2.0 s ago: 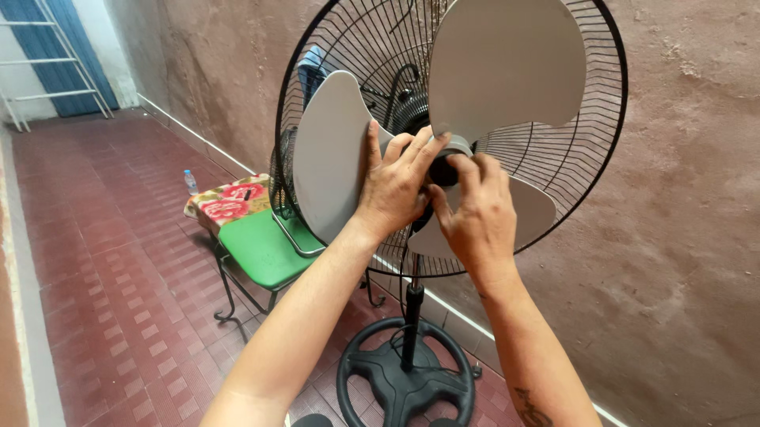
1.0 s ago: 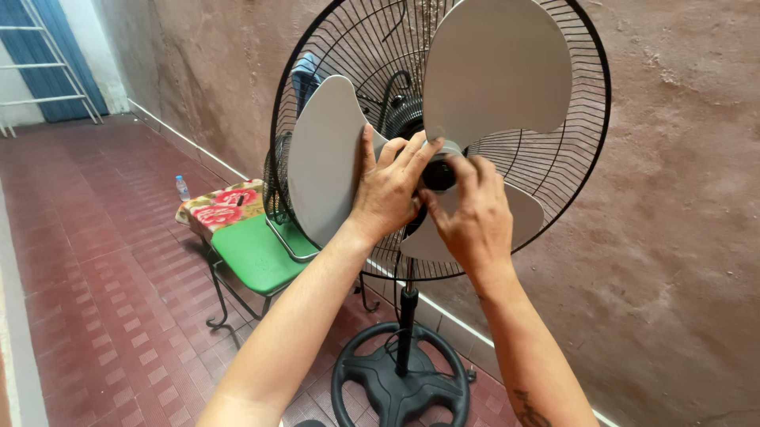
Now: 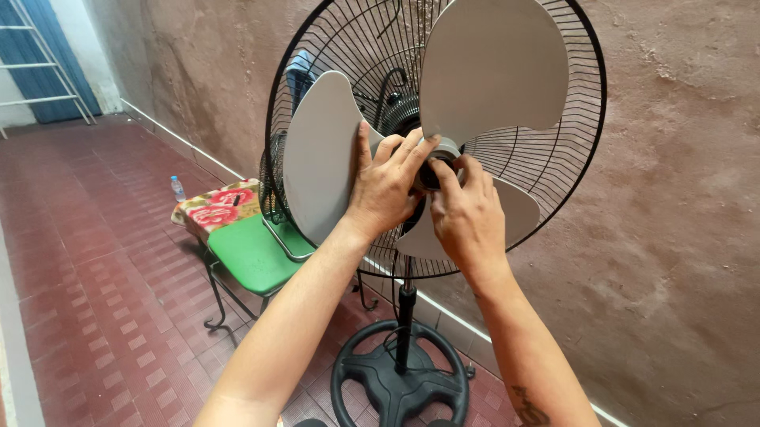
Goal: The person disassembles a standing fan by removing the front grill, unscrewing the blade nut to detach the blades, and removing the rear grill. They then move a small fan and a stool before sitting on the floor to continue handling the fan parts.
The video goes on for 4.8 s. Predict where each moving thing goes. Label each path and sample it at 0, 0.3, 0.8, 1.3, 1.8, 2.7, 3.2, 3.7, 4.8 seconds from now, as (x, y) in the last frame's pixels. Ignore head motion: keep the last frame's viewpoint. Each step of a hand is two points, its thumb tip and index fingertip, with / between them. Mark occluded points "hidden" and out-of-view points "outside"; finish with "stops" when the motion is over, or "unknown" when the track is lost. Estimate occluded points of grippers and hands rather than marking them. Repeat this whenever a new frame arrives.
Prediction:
black blade nut: (437, 171) (437, 171) (445, 170) (442, 168) (442, 169) (503, 203) (481, 221) (491, 223) (436, 222)
left hand: (418, 185)/(433, 134) (418, 184)/(433, 133) (419, 181)/(437, 133) (421, 185)/(434, 134) (420, 179)/(435, 132) (436, 197)/(417, 144) (441, 177)/(426, 145) (431, 175)/(426, 142) (433, 178)/(419, 140)
right hand: (431, 192)/(444, 160) (426, 191)/(460, 165) (429, 175)/(464, 181) (433, 180)/(462, 170) (425, 180)/(466, 163) (477, 191)/(499, 190) (461, 212)/(473, 204) (468, 211)/(476, 202) (440, 195)/(433, 191)

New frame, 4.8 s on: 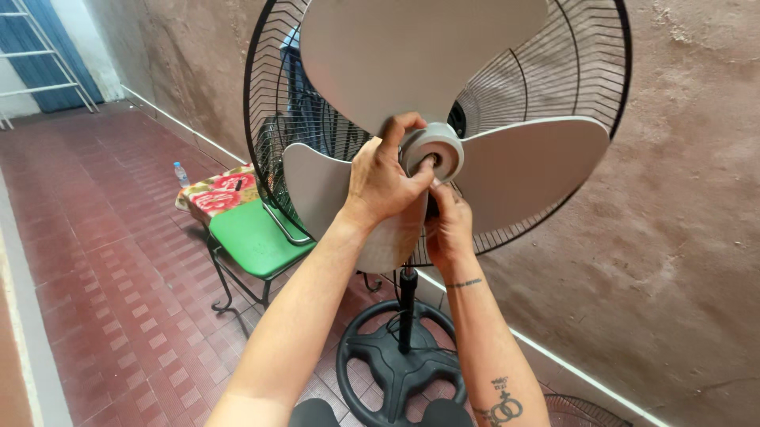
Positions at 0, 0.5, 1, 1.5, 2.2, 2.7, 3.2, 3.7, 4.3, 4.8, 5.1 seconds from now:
black blade nut: (432, 208) hidden hidden hidden hidden hidden (515, 181) hidden hidden hidden hidden
grey three-blade fan propeller: (431, 155) (431, 154) (438, 159) (437, 160) (428, 159) (425, 120) (409, 130) (389, 160) (382, 192) (379, 193) (387, 167)
left hand: (429, 162)/(414, 123) (430, 158)/(413, 120) (370, 149)/(369, 108) (402, 134)/(381, 106) (389, 1)/outside (451, 46)/(460, 5) (421, 159)/(399, 103) (412, 182)/(424, 135) (400, 213)/(421, 173) (399, 210)/(410, 165) (396, 194)/(403, 141)
right hand: (436, 180)/(430, 176) (439, 167)/(424, 169) (449, 167)/(433, 159) (446, 172)/(433, 171) (432, 169)/(426, 166) (423, 185)/(442, 181) (499, 177)/(500, 167) outside outside outside outside

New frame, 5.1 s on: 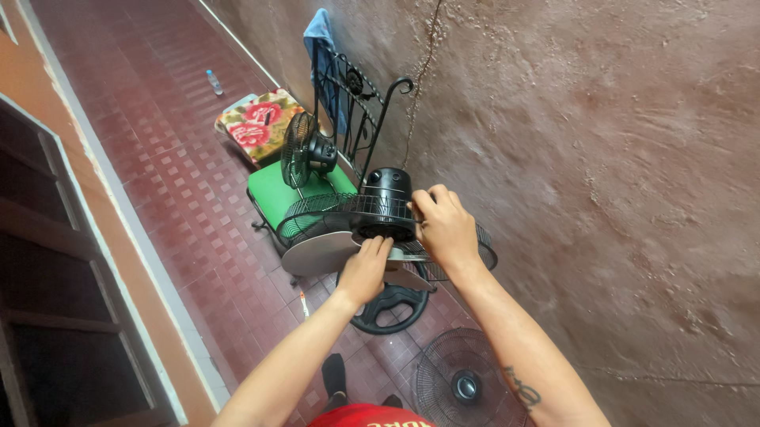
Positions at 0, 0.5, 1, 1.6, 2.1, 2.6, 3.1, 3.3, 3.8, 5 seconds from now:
grey three-blade fan propeller: (378, 259) (383, 277) (377, 288) (377, 294) (382, 278) (381, 259) (384, 246) (386, 241) (381, 244) (375, 256)
left hand: (380, 275)/(389, 244) (382, 307)/(396, 280) (394, 292)/(379, 281) (384, 293)/(379, 290) (370, 272)/(396, 279) (364, 260)/(391, 271) (381, 243)/(387, 251) (383, 236)/(388, 246) (399, 239)/(374, 250) (392, 249)/(367, 245)
right hand: (412, 206)/(416, 202) (427, 251)/(425, 237) (431, 262)/(424, 243) (435, 268)/(424, 250) (442, 274)/(445, 274) (441, 279)/(449, 264) (421, 225)/(430, 178) (415, 200)/(402, 173) (418, 210)/(407, 184) (421, 202)/(414, 194)

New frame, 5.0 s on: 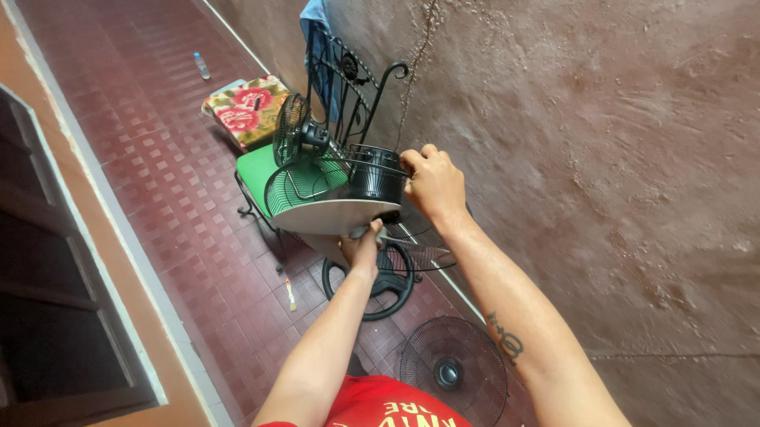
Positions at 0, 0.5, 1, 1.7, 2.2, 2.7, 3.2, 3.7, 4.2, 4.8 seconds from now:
black blade nut: hidden hidden hidden outside outside outside (506, 408) (478, 404) (470, 401) hidden
grey three-blade fan propeller: (362, 229) (345, 272) (360, 266) (428, 325) (500, 386) (519, 395) (488, 379) (461, 377) (464, 376) (466, 361)
left hand: (379, 222)/(354, 219) (350, 260)/(342, 261) (365, 256)/(357, 260) (449, 313)/(432, 314) (498, 393)/(483, 363) (512, 389)/(494, 376) (475, 373)/(461, 363) (449, 374)/(437, 373) (456, 372)/(446, 367) (440, 375)/(434, 359)
right hand: (410, 170)/(403, 162) (407, 154)/(411, 145) (382, 186)/(399, 155) (487, 413)/(498, 414) outside outside (498, 406)/(509, 397) (470, 403)/(483, 398) (464, 401)/(477, 398) (464, 422)/(481, 420)

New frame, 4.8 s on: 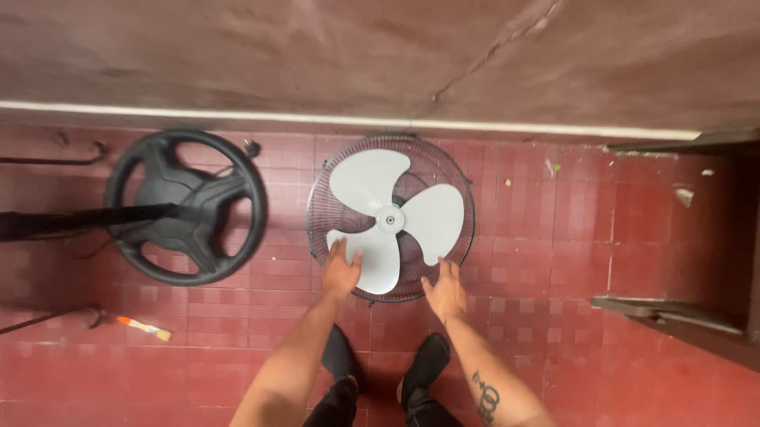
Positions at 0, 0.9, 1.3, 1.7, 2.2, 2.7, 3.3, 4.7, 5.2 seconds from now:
left hand: (360, 251)/(342, 236) outside unknown
right hand: (423, 278)/(441, 256) outside unknown

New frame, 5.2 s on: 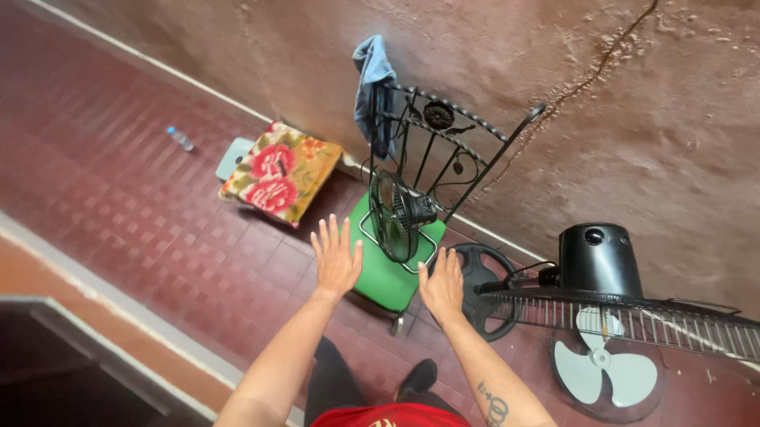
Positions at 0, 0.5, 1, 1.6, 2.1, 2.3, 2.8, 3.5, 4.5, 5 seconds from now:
wrought-iron chair with green seat: (389, 255) (389, 255) (389, 255) (369, 266) (363, 263) (365, 258) (368, 267) (369, 344) (451, 416) outside
small black desk fan: (399, 215) (399, 215) (399, 215) (392, 240) (372, 260) (366, 261) (355, 278) (334, 371) outside outside
light blue towel: (375, 93) (375, 93) (375, 93) (356, 81) (379, 95) (385, 90) (431, 108) (512, 288) (732, 426) outside
left hand: (361, 243)/(346, 218) (351, 219)/(348, 197) (347, 213)/(339, 204) (364, 217)/(360, 217) (356, 227)/(346, 224) (358, 227)/(348, 222) (361, 233)/(357, 224) (367, 321)/(372, 303) (486, 410)/(482, 380) (557, 423)/(539, 391)
right hand: (421, 266)/(445, 248) (416, 246)/(446, 242) (435, 259)/(449, 265) (430, 247)/(432, 251) (407, 275)/(406, 284) (406, 281)/(407, 287) (382, 310)/(375, 317) (335, 404)/(339, 400) outside outside

